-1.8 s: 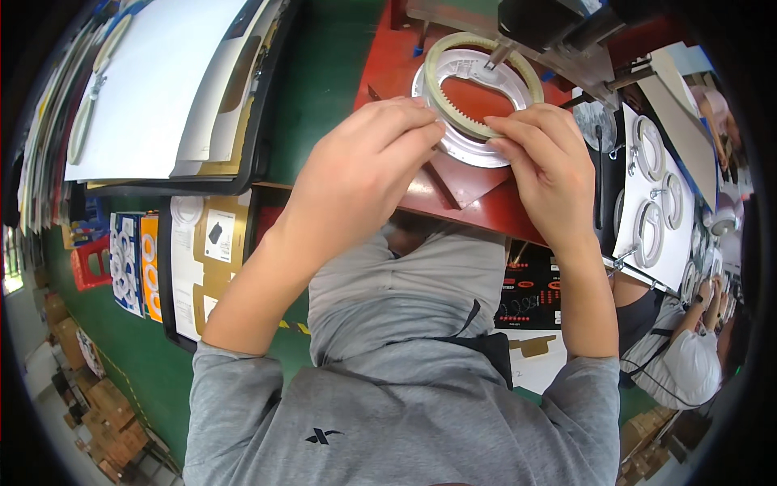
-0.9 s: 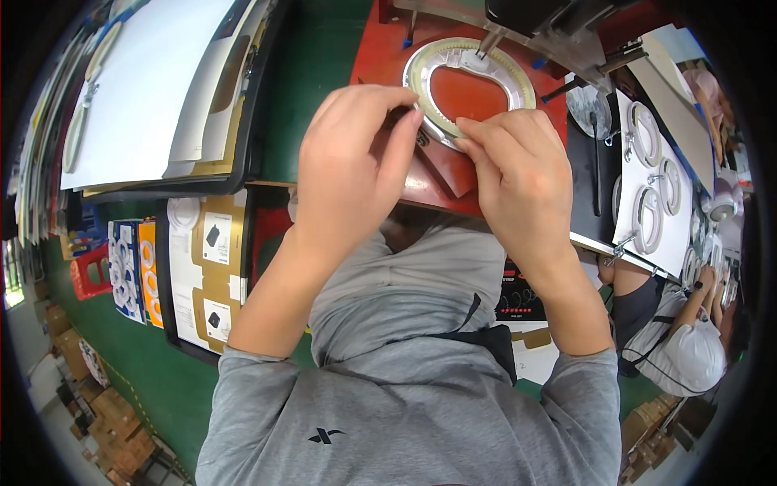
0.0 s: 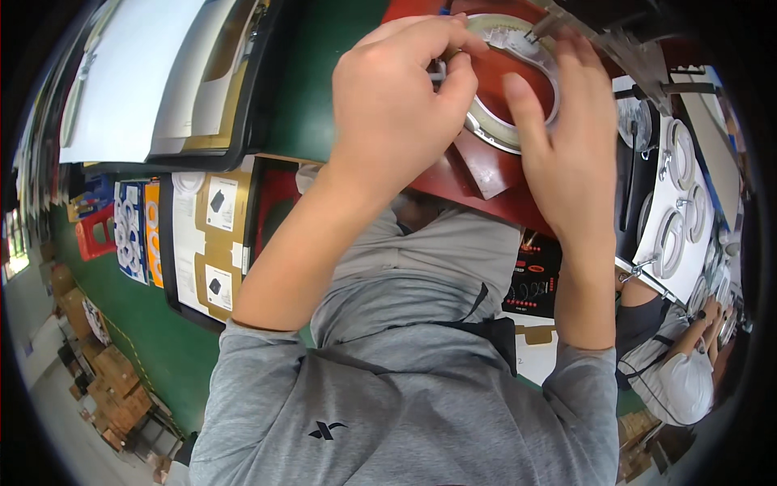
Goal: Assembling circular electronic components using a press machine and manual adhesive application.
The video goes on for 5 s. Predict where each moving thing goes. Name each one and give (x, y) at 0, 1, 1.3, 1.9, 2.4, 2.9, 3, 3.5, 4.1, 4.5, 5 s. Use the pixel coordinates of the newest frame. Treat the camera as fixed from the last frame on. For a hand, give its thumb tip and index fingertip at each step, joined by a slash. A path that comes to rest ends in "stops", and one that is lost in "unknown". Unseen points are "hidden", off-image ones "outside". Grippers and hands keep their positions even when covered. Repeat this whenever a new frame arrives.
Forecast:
beige toothed ring: (504, 79) (490, 74) (479, 58) (628, 246) (704, 275) hidden hidden hidden hidden hidden (707, 245)
white ring housing: (501, 87) (501, 87) (501, 87) (588, 215) (694, 262) hidden hidden hidden hidden hidden (707, 245)
white ring housing: (187, 183) (187, 183) (187, 183) (187, 183) (187, 183) (187, 183) (187, 183) (187, 183) (202, 196) (178, 298) (517, 76)
left hand: (460, 57)/(472, 46) (449, 51)/(424, 21) (465, 37)/(444, 24) (584, 275)/(585, 218) (533, 298)/(544, 285) (307, 201)/(306, 199) (241, 209)/(233, 207) (232, 215)/(204, 203) (233, 192)/(221, 184) (202, 231)/(217, 217) (506, 151)/(523, 135)

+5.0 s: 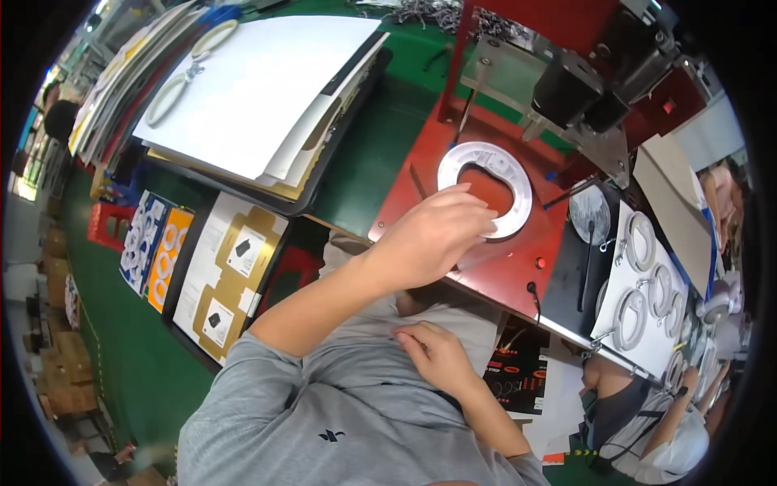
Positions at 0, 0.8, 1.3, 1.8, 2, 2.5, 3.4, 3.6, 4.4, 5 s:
grey toothed ring with clip: (168, 100) (159, 113) (237, 212) (364, 304) (394, 307) (462, 319) (473, 279) (471, 281) (537, 321) (531, 343)
black applicator brush: (586, 267) (586, 267) (586, 267) (586, 267) (586, 267) (586, 267) (591, 243) (595, 225) (606, 298) (531, 296)
left hand: (478, 242)/(489, 231) (186, 99)/(178, 95) (257, 241)/(237, 253) (340, 269)/(360, 284) (368, 278)/(369, 283) (389, 309)/(402, 300) (412, 275)/(424, 255) (412, 276)/(422, 255) (456, 282)/(498, 261) (459, 290)/(486, 268)
right hand: (402, 338)/(399, 332) (399, 335)/(397, 331) (387, 341)/(382, 334) (365, 350)/(364, 338) (421, 326)/(412, 343) (529, 298)/(481, 339) (590, 264)/(595, 268) (595, 246)/(598, 247) (608, 324)/(603, 307) (570, 334)/(573, 313)

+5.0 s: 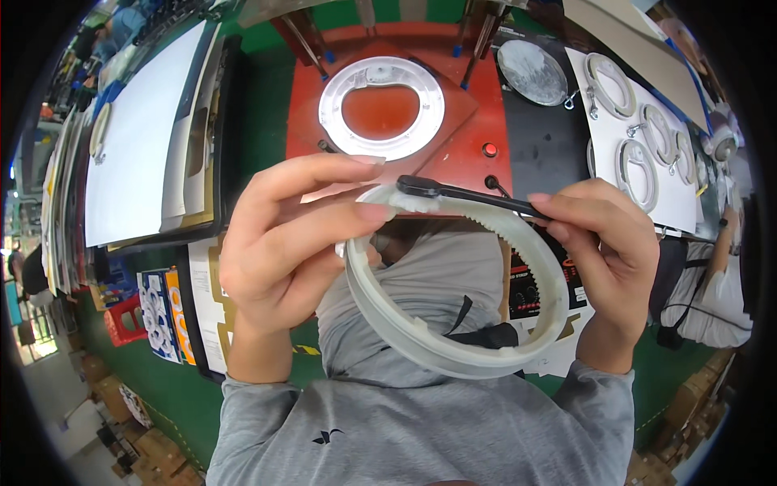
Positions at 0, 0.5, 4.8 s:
grey toothed ring with clip: (456, 279) (419, 288) (400, 90)
black applicator brush: (476, 198) (638, 114) (514, 135)
left hand: (365, 235)/(369, 198) (343, 244)/(332, 210) (421, 118)/(390, 87)
right hand: (558, 226)/(545, 199) (667, 198)/(663, 164) unknown

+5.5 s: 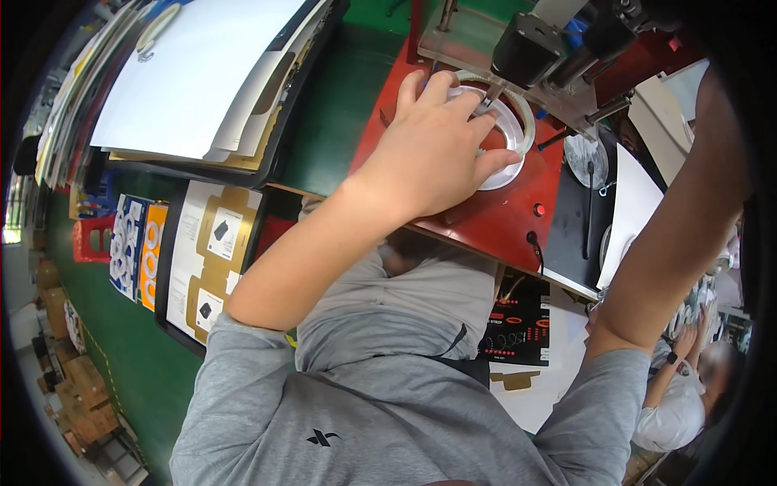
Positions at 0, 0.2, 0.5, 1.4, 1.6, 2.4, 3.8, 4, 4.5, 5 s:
left hand: (506, 157)/(493, 123) (496, 135)/(481, 107) (404, 136)/(403, 109) (356, 142)/(354, 130) (369, 136)/(363, 117) (441, 165)/(445, 154) (417, 171)/(438, 149) (419, 174)/(430, 146) (439, 117)/(430, 97) (438, 108)/(445, 98)

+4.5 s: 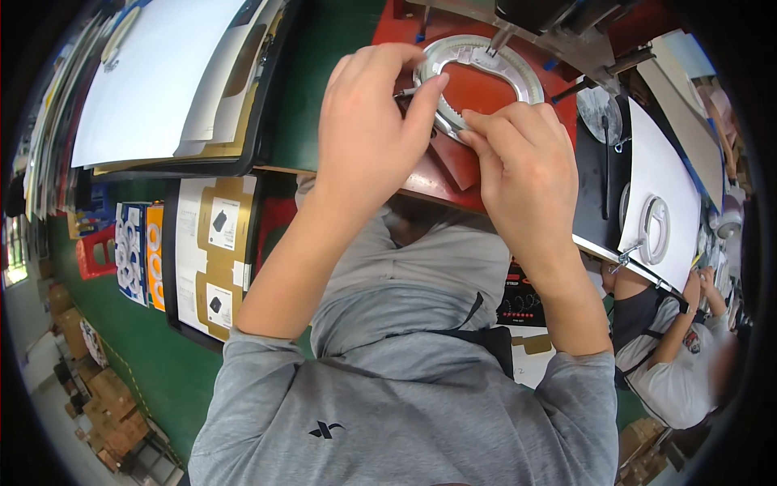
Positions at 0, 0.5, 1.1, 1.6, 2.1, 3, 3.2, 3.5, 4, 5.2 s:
white ring housing: (478, 95) (478, 95) (478, 95) (478, 95) (478, 95) (591, 225) (687, 247) (681, 216) hidden (691, 215)
grey toothed ring with clip: (481, 90) (479, 86) (472, 91) (487, 84) (487, 87) (589, 224) (681, 243) (679, 215) hidden (691, 215)
left hand: (435, 81)/(424, 60) (433, 71)/(440, 60) (432, 71)/(440, 59) (458, 63)/(441, 39) (457, 72)/(428, 54) (507, 270)/(522, 235) (497, 283)/(505, 271) (472, 264)/(477, 253) (251, 224)/(247, 221) (250, 285)/(228, 243)
right hand: (471, 137)/(474, 121) (478, 147)/(468, 116) (486, 82)/(517, 54) unknown

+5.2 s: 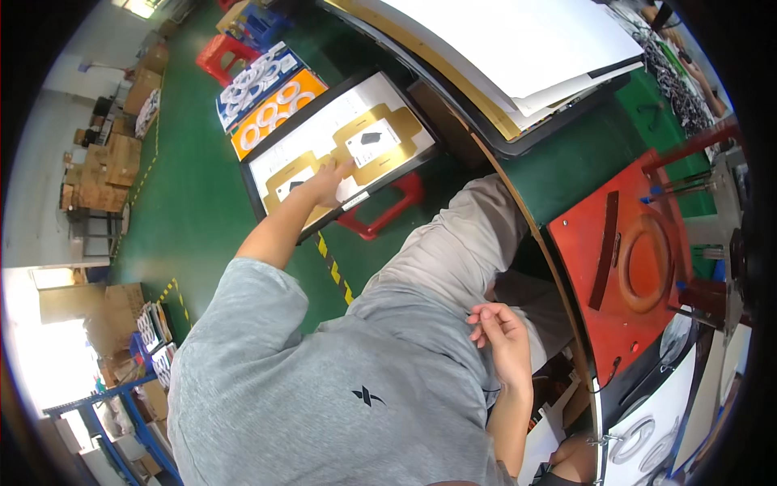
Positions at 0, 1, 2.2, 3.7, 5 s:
white and gold printed cardboard sheet: (338, 156) (426, 277) (495, 429) (488, 432) (558, 465)
white ring housing: hidden hidden hidden (350, 131) (647, 259)
left hand: (333, 205)/(351, 159) (215, 117)/(211, 95) (352, 69)/(348, 63) (345, 108)/(348, 119) (618, 311)/(635, 306)
right hand: (485, 310)/(473, 309) (499, 317)/(508, 297) (465, 474)/(462, 474) (454, 403)/(468, 406) (606, 372)/(625, 363)

